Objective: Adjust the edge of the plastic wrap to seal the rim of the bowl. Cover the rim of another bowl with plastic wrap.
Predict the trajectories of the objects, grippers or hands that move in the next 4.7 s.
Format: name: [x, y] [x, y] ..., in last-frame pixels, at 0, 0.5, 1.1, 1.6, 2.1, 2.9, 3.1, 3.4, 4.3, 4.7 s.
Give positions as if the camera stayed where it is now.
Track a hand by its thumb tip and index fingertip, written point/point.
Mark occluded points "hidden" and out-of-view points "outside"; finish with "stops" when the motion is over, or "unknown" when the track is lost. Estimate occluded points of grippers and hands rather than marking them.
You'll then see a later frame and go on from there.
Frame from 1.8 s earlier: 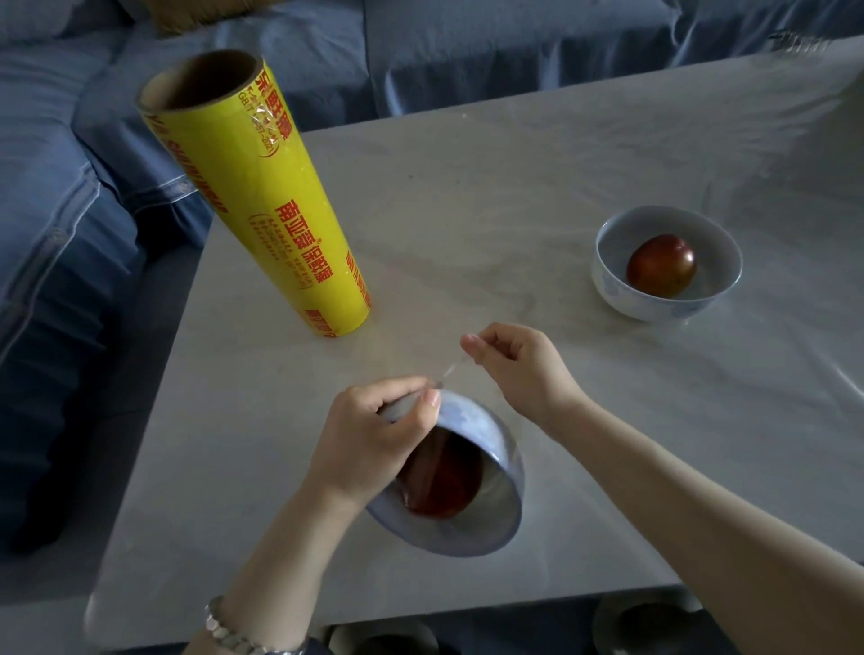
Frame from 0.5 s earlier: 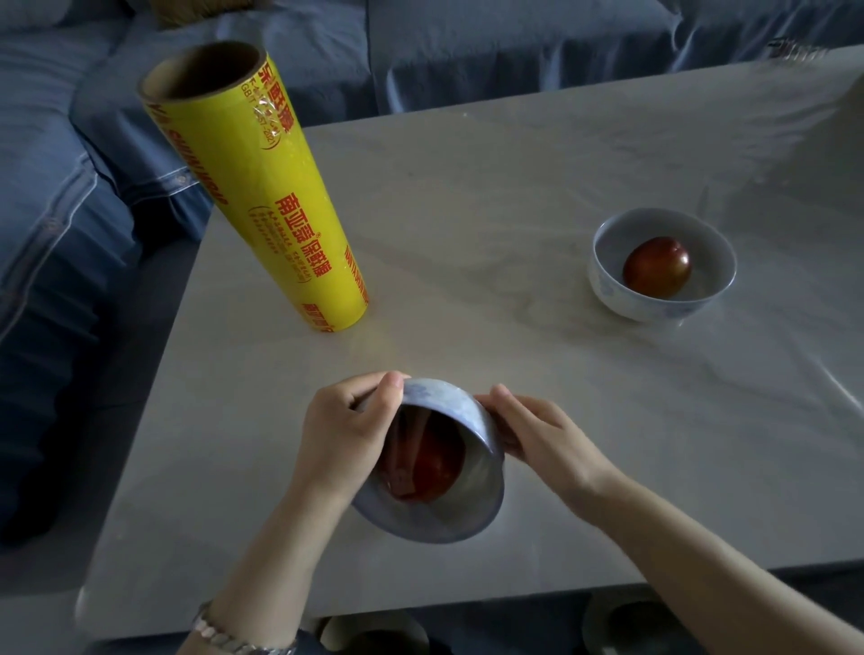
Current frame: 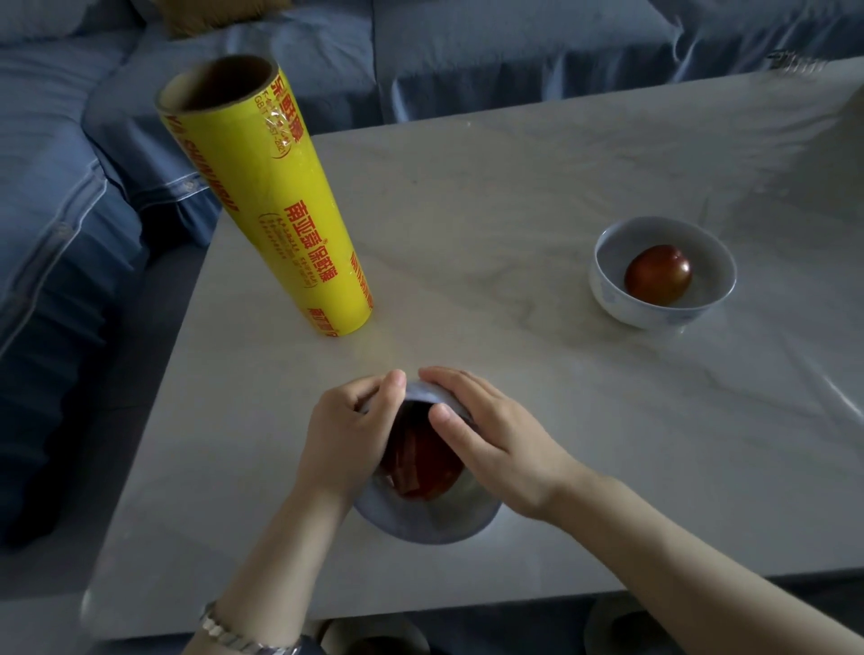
white bowl with a red fruit: [428, 466] [432, 455] [505, 271] [500, 222] [524, 230] stops
white bowl with a red fruit: [663, 273] [663, 273] [663, 273] [663, 273] [668, 269] [450, 396] [440, 406] [523, 409] stops
yellow roll of plastic wrap: [271, 201] [271, 201] [271, 201] [271, 201] [271, 201] [265, 202] [265, 203] [259, 230] [426, 389] [429, 398]
left hand: [396, 371]/[398, 414] [420, 359]/[387, 409] [433, 282]/[433, 297] [411, 371]/[407, 384] [421, 401]/[421, 396] [327, 272]/[226, 237] [340, 227]/[237, 199] [332, 241]/[239, 219] [473, 411]/[430, 245] [480, 435]/[413, 252]
right hand: [430, 405]/[415, 367] [489, 439]/[475, 404] [562, 312]/[551, 335] [547, 263]/[535, 283] [668, 305]/[675, 296] [521, 409]/[504, 399] [518, 409]/[505, 388] [523, 376]/[538, 335] [498, 315]/[489, 272] [542, 270]/[539, 270]

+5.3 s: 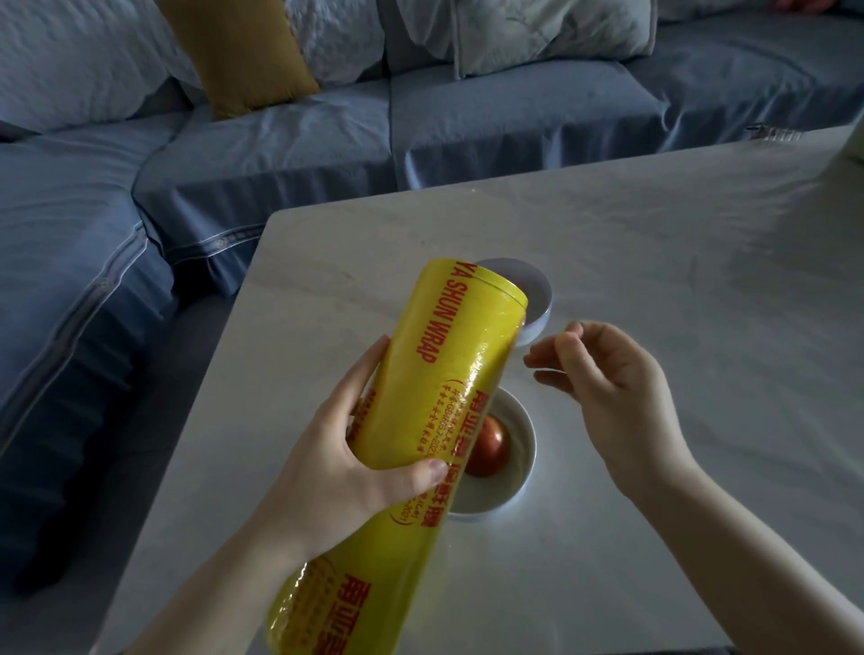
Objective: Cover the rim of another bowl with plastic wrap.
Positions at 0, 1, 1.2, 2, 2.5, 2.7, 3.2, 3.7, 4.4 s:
yellow roll of plastic wrap: [401, 456] [408, 477] [405, 477] [396, 480] [394, 480] [410, 476] [417, 440] [449, 411] [446, 433]
clear sheet of plastic wrap: hidden hidden hidden hidden hidden [511, 383] [515, 361] [535, 358] [524, 402]
left hand: [445, 485]/[395, 328] [462, 518]/[398, 353] [458, 517]/[392, 353] [447, 516]/[381, 357] [444, 510]/[380, 349] [461, 509]/[396, 352] [475, 455]/[398, 310] [520, 463]/[427, 320] [464, 451]/[427, 323]
right hand: [554, 333]/[547, 342] [527, 369]/[519, 375] [531, 372]/[526, 381] [497, 373]/[496, 376] [529, 368]/[528, 384] [525, 367]/[509, 390] [464, 426]/[497, 430] [503, 384]/[499, 411] [508, 455]/[491, 452]

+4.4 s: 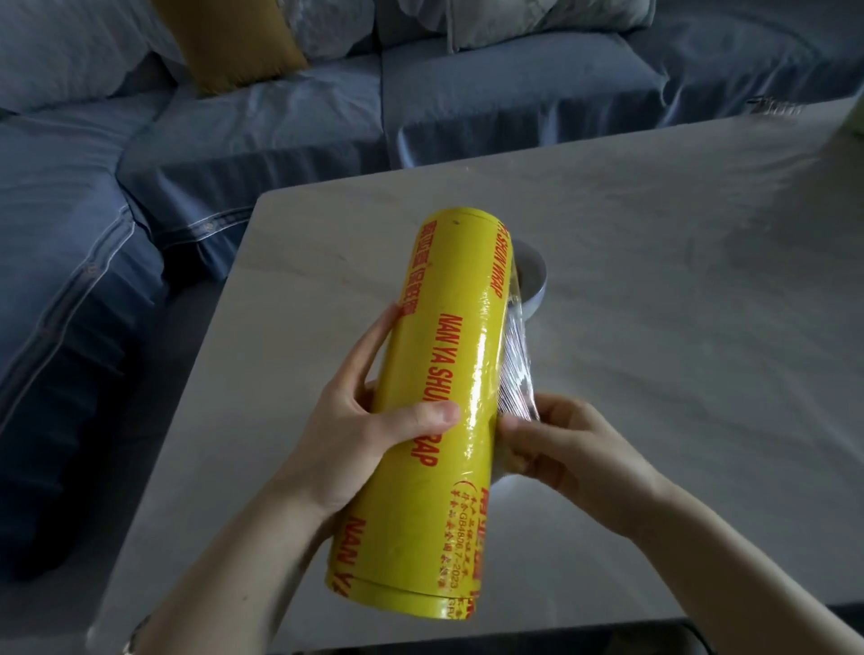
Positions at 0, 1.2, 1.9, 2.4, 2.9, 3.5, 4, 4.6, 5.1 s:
yellow roll of plastic wrap: [435, 409] [410, 372] [409, 372] [391, 408] [396, 410] [482, 402] [481, 389] [402, 423] [394, 421]
clear sheet of plastic wrap: [516, 378] [489, 381] [480, 387] [482, 399] [480, 411] [573, 349] [568, 378] [505, 437] [477, 429]
left hand: [453, 427]/[416, 298] [429, 389]/[376, 271] [446, 449]/[413, 259] [433, 474]/[404, 299] [453, 451]/[402, 292] [514, 417]/[470, 315] [522, 399]/[450, 284] [458, 407]/[368, 317] [450, 399]/[359, 315]
right hand: [499, 431]/[482, 429] [491, 405]/[496, 430] [532, 318]/[491, 349] [552, 305]/[556, 321] [467, 378]/[450, 392] [548, 345]/[544, 363] [603, 315]/[583, 357] [565, 356]/[590, 390] [523, 385]/[536, 410]

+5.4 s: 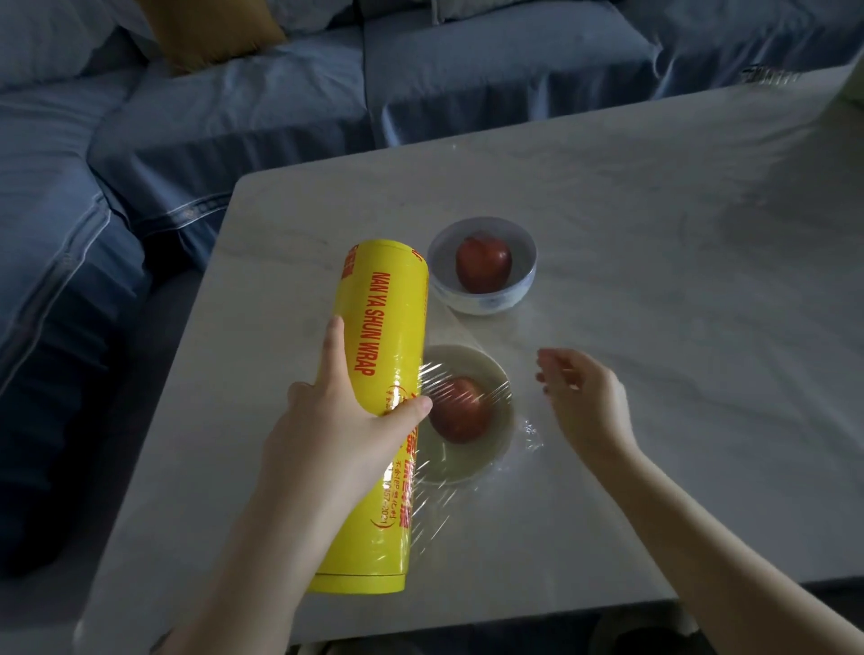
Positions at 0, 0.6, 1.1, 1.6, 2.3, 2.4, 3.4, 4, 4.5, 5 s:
white bowl with a red fruit: [459, 413] [466, 419] [464, 425] [511, 422] [512, 422] [517, 423] [509, 427] stops
yellow roll of plastic wrap: [371, 413] [374, 411] [332, 433] [376, 448] [354, 464] [357, 465] stops
clear sheet of plastic wrap: [464, 419] [469, 419] [456, 431] [494, 427] [498, 429] [503, 430] [501, 442] [496, 434] stops
left hand: [431, 389]/[332, 306] [419, 373]/[352, 301] [383, 400]/[292, 332] [403, 396]/[336, 353] [391, 410]/[323, 352] [399, 411]/[327, 349] [401, 419]/[339, 346] stops
right hand: [544, 359]/[532, 359] [515, 406]/[486, 395] [519, 388]/[500, 400] [546, 376]/[544, 339] [435, 459]/[437, 359] [439, 460]/[441, 360] [400, 370]/[400, 306] [400, 368]/[426, 365] [422, 320]/[395, 318] [435, 334]/[417, 327]

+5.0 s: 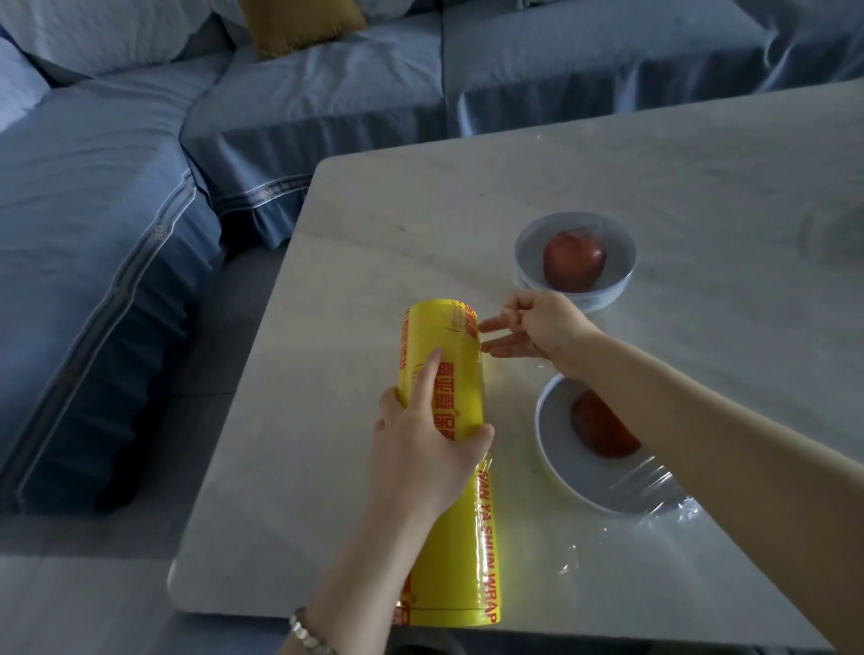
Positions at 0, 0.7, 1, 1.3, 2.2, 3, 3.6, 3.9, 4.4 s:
clear sheet of plastic wrap: [594, 446] [600, 443] [600, 441] [604, 442] [603, 446] [598, 447] [621, 440] stops
left hand: [488, 416]/[433, 338] [483, 414]/[427, 337] [467, 404]/[429, 334] [465, 400]/[431, 335] [462, 402]/[431, 335] [461, 401]/[432, 336] [466, 403]/[429, 337] [464, 396]/[431, 335] [451, 393]/[431, 336]
right hand: [523, 331]/[510, 322] [469, 407]/[474, 375] [465, 414]/[482, 401] [471, 411]/[502, 397] [503, 309]/[483, 335] [549, 304]/[550, 304] [480, 429]/[483, 403] [469, 466]/[484, 439] [481, 400]/[493, 398]

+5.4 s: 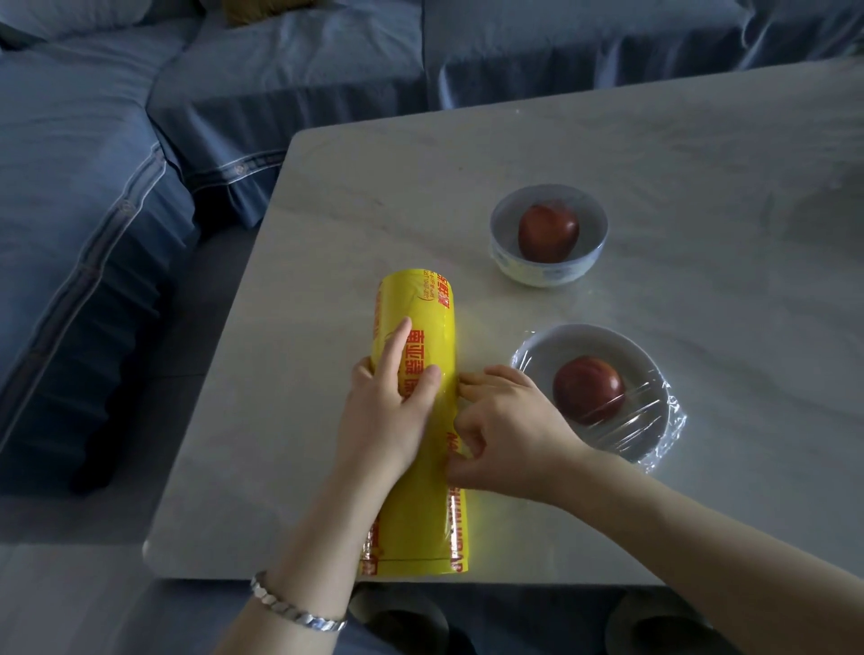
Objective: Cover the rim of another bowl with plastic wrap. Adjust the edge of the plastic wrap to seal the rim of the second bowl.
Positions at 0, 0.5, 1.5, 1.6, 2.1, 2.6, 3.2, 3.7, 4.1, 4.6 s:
yellow roll of plastic wrap: [414, 420] [406, 420] [402, 368] [403, 369] [395, 371] [391, 373] [381, 374] [392, 368] [366, 310] [294, 188]
clear sheet of plastic wrap: [589, 400] [584, 406] [590, 399] [590, 399] [592, 395] [591, 398] [565, 423] stops
left hand: [434, 359]/[405, 308] [425, 355]/[393, 308] [435, 341]/[369, 325] [430, 340]/[364, 324] [421, 343]/[376, 331] [409, 347]/[373, 335] [411, 349]/[369, 327] [424, 360]/[375, 268] [332, 264]/[334, 262] [343, 190]/[237, 167]
right hand: [446, 466]/[491, 453] [478, 348]/[472, 366] [444, 430]/[471, 427] [445, 422]/[471, 420] [468, 396]/[462, 408] [470, 473]/[486, 439] [482, 341]/[472, 336] [434, 155]/[456, 190] [356, 377]/[409, 252] [536, 331]/[529, 298]

